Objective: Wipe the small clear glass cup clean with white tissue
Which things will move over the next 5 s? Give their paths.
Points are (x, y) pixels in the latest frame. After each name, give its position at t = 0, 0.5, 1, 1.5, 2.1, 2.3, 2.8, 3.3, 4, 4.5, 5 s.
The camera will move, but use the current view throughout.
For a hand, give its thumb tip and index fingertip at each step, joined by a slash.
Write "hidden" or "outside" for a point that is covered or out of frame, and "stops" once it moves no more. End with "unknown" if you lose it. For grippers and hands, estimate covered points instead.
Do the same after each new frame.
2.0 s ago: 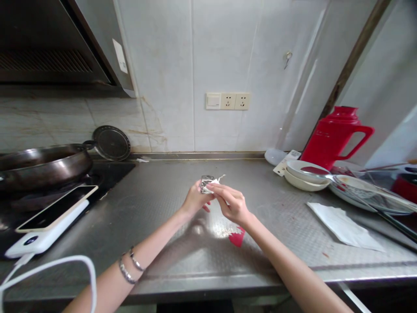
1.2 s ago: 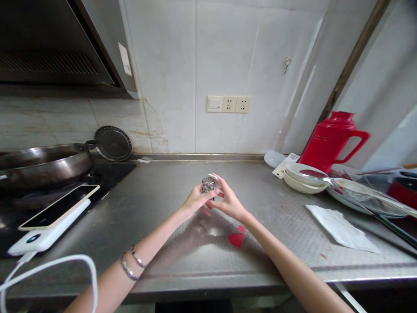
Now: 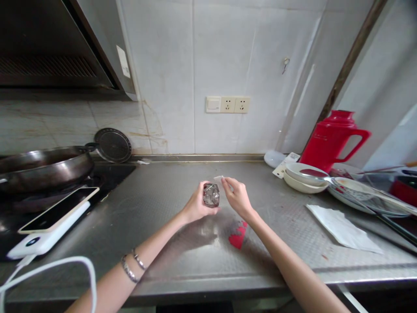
small folded white tissue: (219, 178) (214, 185) (215, 181) (216, 184) (207, 189) (210, 191) (219, 182) (208, 184) (219, 182) (211, 188) (214, 178)
right hand: (221, 181)/(217, 185) (218, 189)/(209, 185) (221, 182)/(215, 181) (222, 185)/(214, 184) (214, 192)/(205, 191) (217, 197)/(207, 194) (225, 188)/(216, 184) (215, 191)/(206, 189) (224, 185)/(216, 184) (216, 197)/(205, 189) (221, 185)/(212, 181)

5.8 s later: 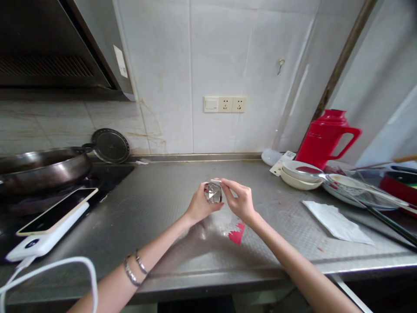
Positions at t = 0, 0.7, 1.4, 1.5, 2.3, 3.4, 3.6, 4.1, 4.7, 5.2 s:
small folded white tissue: (217, 181) (212, 196) (218, 189) (218, 193) (215, 180) (218, 182) (220, 183) (212, 179) (210, 185) (215, 177)
left hand: (223, 204)/(214, 186) (217, 200)/(209, 185) (226, 199)/(216, 187) (225, 199)/(214, 186) (220, 192)/(214, 186) (222, 206)/(211, 180) (222, 207)/(211, 180) (218, 207)/(210, 181) stops
right hand: (222, 187)/(214, 183) (219, 206)/(206, 200) (226, 198)/(217, 191) (227, 201)/(217, 194) (221, 201)/(212, 179) (216, 190)/(210, 185) (221, 183)/(217, 189) (215, 183)/(208, 182) (218, 194)/(208, 186) (217, 174)/(215, 183)

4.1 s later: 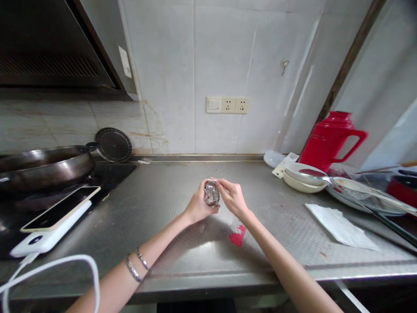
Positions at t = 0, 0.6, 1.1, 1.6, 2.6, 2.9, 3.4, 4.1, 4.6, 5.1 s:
small folded white tissue: (214, 180) (211, 186) (216, 178) (208, 182) (209, 183) (210, 185) (215, 190) (218, 185) (219, 187) (217, 181)
right hand: (217, 184)/(209, 183) (219, 195)/(209, 187) (219, 175)/(217, 184) (213, 186)/(205, 184) (212, 188)/(205, 188) (214, 193)/(206, 194) (217, 203)/(207, 203) (222, 191)/(214, 186) (226, 189)/(219, 187) (222, 185)/(216, 182)

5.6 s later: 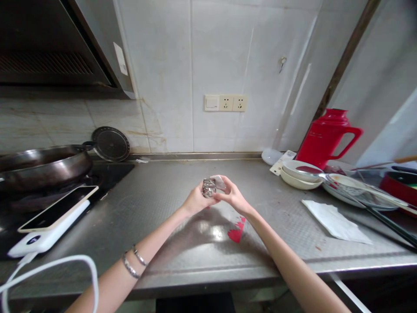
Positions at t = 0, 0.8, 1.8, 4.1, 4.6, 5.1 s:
small folded white tissue: (218, 181) (218, 180) (210, 182) (206, 184) (210, 189) (215, 178)
right hand: (213, 194)/(212, 179) (220, 179)/(215, 182) (218, 190)/(208, 183) (211, 190)/(204, 193) (212, 200)/(205, 200) (221, 181)/(214, 178)

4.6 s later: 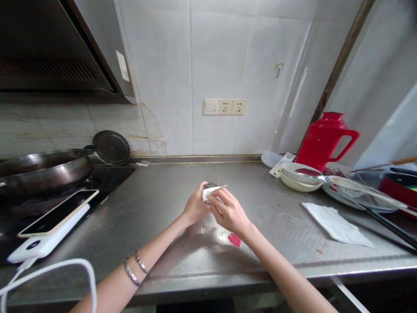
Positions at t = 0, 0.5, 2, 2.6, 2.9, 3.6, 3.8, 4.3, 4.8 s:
small folded white tissue: (210, 192) (215, 181) (207, 189) (207, 183) (208, 192) (214, 183) (213, 184) (219, 182) (215, 180)
left hand: (214, 203)/(211, 185) (220, 206)/(211, 184) (213, 200)/(210, 189) (217, 204)/(211, 191) (217, 203)/(215, 192) (223, 205)/(216, 192) (220, 199)/(213, 189) (221, 203)/(214, 189) (219, 202)/(212, 185)
right hand: (213, 203)/(205, 203) (221, 184)/(214, 181) (213, 200)/(202, 190) (214, 187)/(206, 183) (212, 196)/(204, 188) (221, 188)/(213, 183) (220, 191)/(212, 184) (223, 182)/(217, 183) (211, 198)/(212, 180)

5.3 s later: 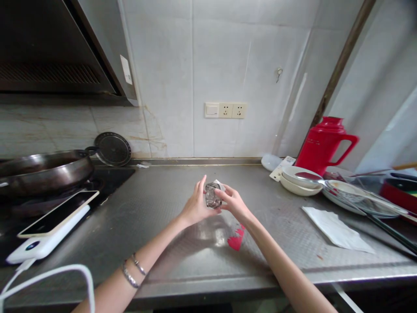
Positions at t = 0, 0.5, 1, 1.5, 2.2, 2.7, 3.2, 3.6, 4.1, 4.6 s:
small folded white tissue: (220, 185) (218, 189) (215, 186) (214, 188) (206, 188) (208, 192) (212, 185) (206, 190) (211, 184) (207, 189)
left hand: (220, 213)/(205, 177) (220, 212)/(211, 186) (221, 214)/(213, 187) (218, 212)/(211, 188) (217, 213)/(212, 190) (216, 211)/(211, 188) (220, 212)/(215, 191) (218, 206)/(212, 191) (219, 209)/(214, 194) (218, 210)/(215, 199)
right hand: (216, 190)/(212, 186) (218, 187)/(214, 190) (220, 189)/(214, 187) (221, 193)/(214, 190) (213, 192)/(204, 191) (215, 198)/(205, 196) (216, 189)/(208, 187) (215, 194)/(205, 192) (216, 186)/(210, 186) (216, 195)/(207, 191)

